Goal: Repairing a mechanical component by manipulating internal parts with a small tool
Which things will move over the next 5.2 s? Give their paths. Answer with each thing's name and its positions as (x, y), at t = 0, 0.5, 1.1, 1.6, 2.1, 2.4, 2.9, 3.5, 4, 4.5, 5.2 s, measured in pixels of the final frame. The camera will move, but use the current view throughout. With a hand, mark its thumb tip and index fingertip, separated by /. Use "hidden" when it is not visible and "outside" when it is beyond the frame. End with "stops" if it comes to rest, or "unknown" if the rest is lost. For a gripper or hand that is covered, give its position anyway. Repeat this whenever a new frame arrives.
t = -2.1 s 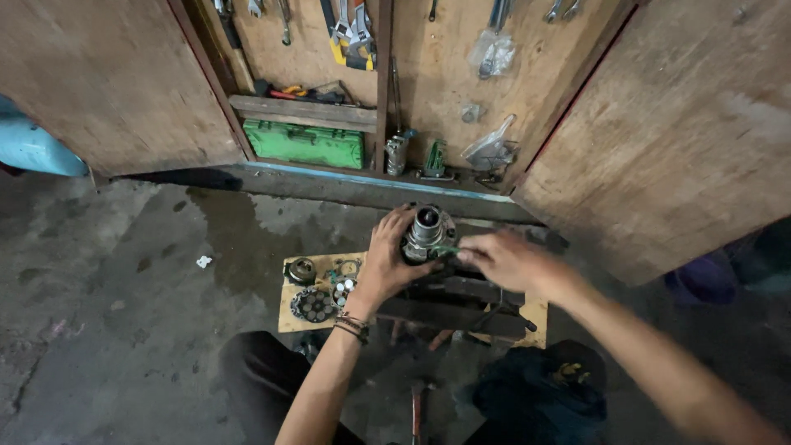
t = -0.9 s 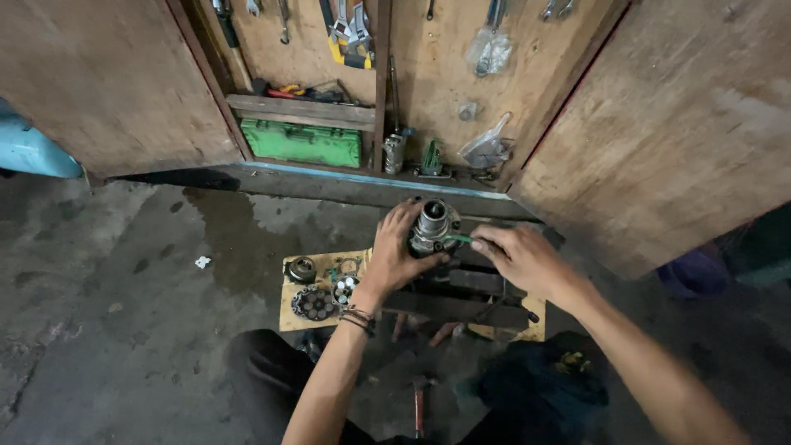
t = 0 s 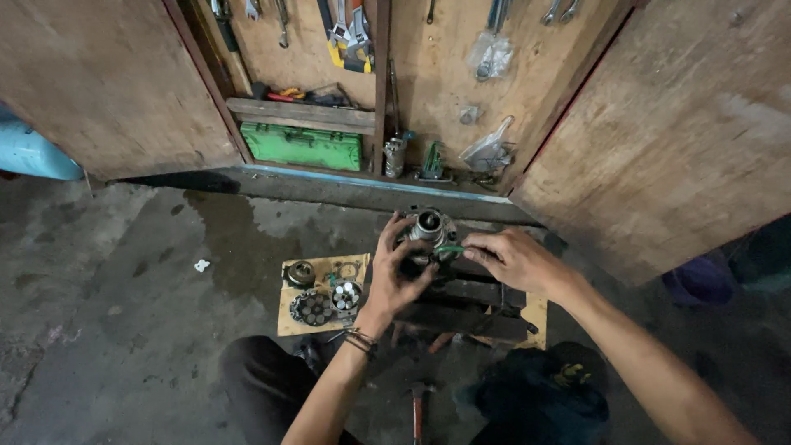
green hex key: (456, 248) (454, 252) (433, 262) (460, 255) (457, 250) (453, 249) (452, 246) (449, 260) (452, 255) (448, 247) (445, 250)
left hand: (437, 268)/(430, 250) (438, 265)/(433, 253) (430, 273)/(434, 252) (436, 268)/(434, 253) (438, 270)/(435, 253) (438, 269)/(435, 253) (438, 269)/(432, 254) (439, 268)/(435, 253) (439, 270)/(436, 254) (438, 270)/(433, 255) (443, 271)/(435, 199)
right hand: (468, 248)/(453, 236) (471, 252)/(455, 241) (432, 268)/(422, 279) (469, 268)/(467, 260) (471, 245)/(460, 236) (466, 247)/(453, 237) (467, 249)/(458, 243) (461, 262)/(449, 256) (465, 259)/(462, 251) (461, 238)/(456, 235) (463, 259)/(457, 254)

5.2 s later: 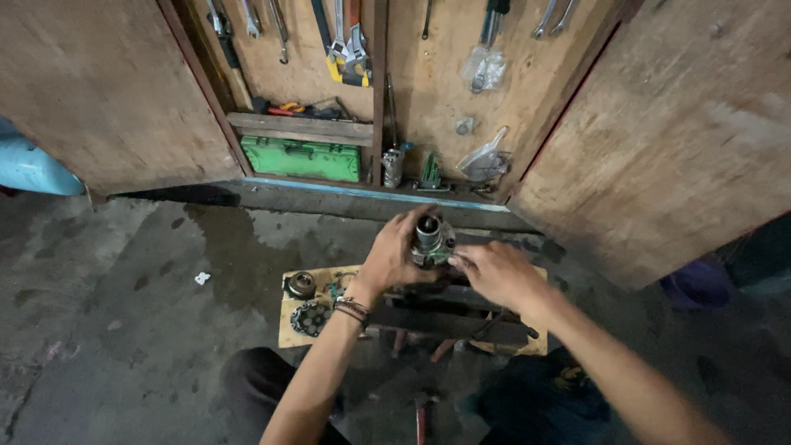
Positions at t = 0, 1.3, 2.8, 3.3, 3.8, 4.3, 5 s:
green hex key: (442, 255) (438, 270) (448, 300) (493, 272) (484, 248) (476, 253) (462, 248)
left hand: (442, 276)/(432, 205) (427, 283)/(438, 222) (436, 281)/(435, 228) (440, 286)/(411, 202) (452, 277)/(406, 225) (426, 290)/(420, 225) (444, 280)/(414, 226)
right hand: (461, 264)/(455, 259) (443, 277)/(461, 286) (435, 274)/(454, 298) (504, 285)/(500, 267) (499, 252)/(494, 245) (491, 256)/(484, 252) (476, 250)/(466, 241)

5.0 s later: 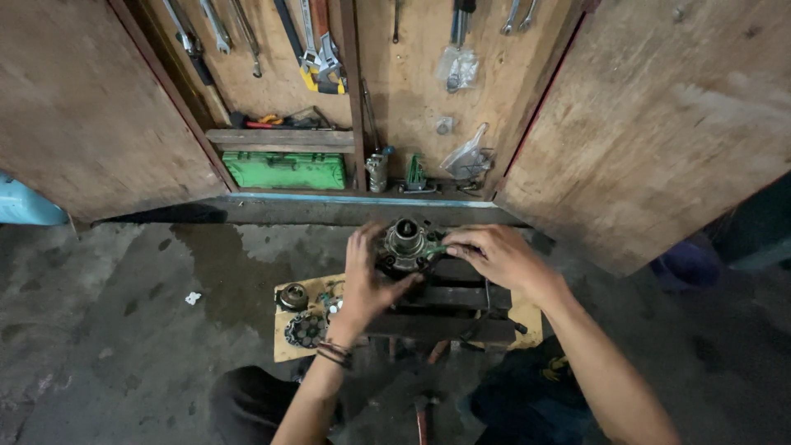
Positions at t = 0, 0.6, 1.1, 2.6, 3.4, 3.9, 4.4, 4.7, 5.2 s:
green hex key: (436, 247) (430, 248) (423, 307) (431, 248) (429, 303) (377, 281) (423, 263) (437, 250) (430, 248)
left hand: (423, 280)/(388, 229) (421, 266)/(414, 258) (416, 272)/(415, 260) (423, 265)/(411, 261) (420, 272)/(415, 260) (396, 263)/(401, 260) (425, 263)/(414, 262) stops
right hand: (449, 248)/(441, 240) (441, 243)/(431, 238) (411, 268)/(422, 285) (444, 246)/(429, 238) (397, 272)/(416, 268) (407, 254)/(395, 264) (442, 269)/(439, 256) (453, 247)/(436, 233) (446, 239)/(428, 233)

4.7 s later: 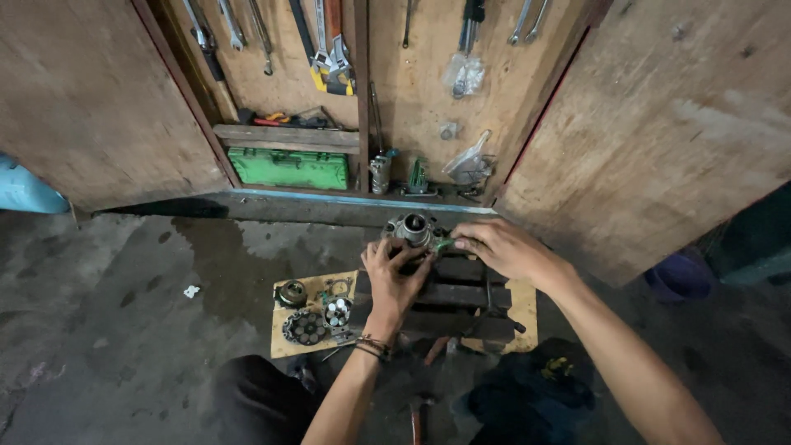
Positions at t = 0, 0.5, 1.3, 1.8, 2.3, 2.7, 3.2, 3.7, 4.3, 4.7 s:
green hex key: (445, 244) (438, 242) (386, 279) (436, 296) (437, 242) (436, 240) (433, 242) stops
left hand: (433, 257)/(425, 253) (432, 254)/(425, 251) (412, 246)/(413, 256) (423, 262)/(416, 268) (430, 256)/(426, 252) stops
right hand: (461, 240)/(444, 227) (454, 234)/(435, 228) (407, 240)/(402, 257) (425, 273)/(409, 272) (450, 236)/(437, 226) (447, 234)/(434, 232) (441, 234)/(429, 236) stops

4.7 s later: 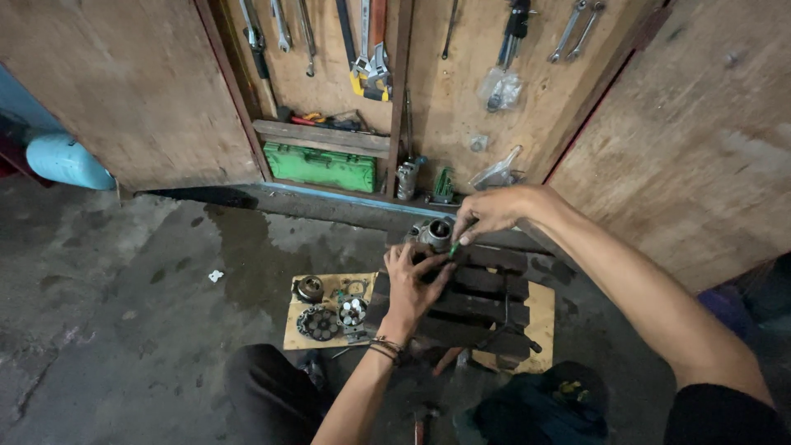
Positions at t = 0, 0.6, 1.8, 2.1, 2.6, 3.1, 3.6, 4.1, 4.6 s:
green hex key: (455, 247) (459, 251) (452, 262) (463, 258) (461, 256) (478, 308) (406, 273) (472, 261) (469, 252)
left hand: (454, 265)/(451, 258) (454, 265)/(450, 261) (454, 271)/(447, 265) (457, 270)/(448, 261) (454, 266)/(446, 264) (455, 271)/(448, 264) (441, 270)/(430, 254) (456, 267)/(453, 263) (456, 266)/(454, 260)
right hand: (466, 246)/(458, 245) (470, 247)/(466, 251) (463, 270)/(455, 260) (478, 258)/(463, 241) (480, 253)/(462, 245) (452, 275)/(459, 271) (441, 248)/(430, 255) (491, 263)/(478, 245) (483, 245)/(471, 246)

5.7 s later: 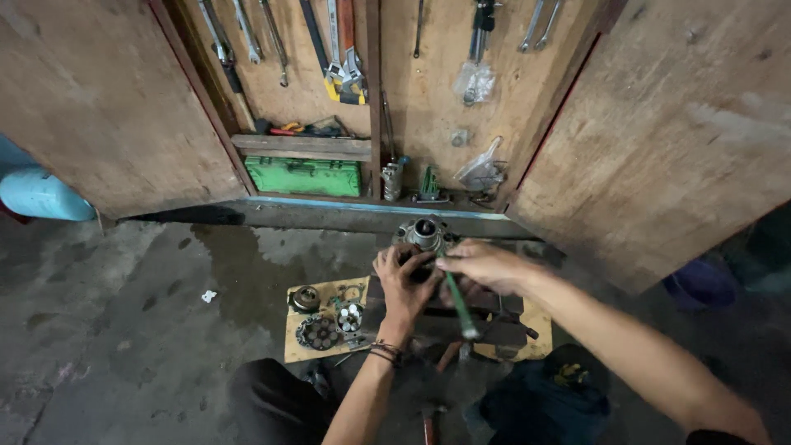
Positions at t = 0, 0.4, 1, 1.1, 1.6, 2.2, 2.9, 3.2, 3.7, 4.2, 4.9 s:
green hex key: (456, 297) (408, 286) (448, 253) (446, 252) (446, 250) (441, 249) (399, 274) (434, 286) (445, 255) (445, 249) (442, 249)
left hand: (441, 269)/(434, 257) (424, 264)/(423, 250) (439, 263)/(436, 253) (438, 265)/(435, 256) (440, 261)/(436, 255) (440, 262)/(433, 256) (418, 258)/(420, 253) (431, 267)/(430, 266) (439, 264)/(436, 257) stops
right hand: (430, 260)/(443, 256) (427, 247)/(415, 255) (466, 248)/(446, 237) (460, 248)/(444, 237) (459, 241)/(445, 241) (448, 242)/(435, 244) (423, 239)/(416, 253) (422, 271)/(419, 296) (458, 250)/(443, 243) (459, 244)/(440, 237) (450, 242)/(438, 245)

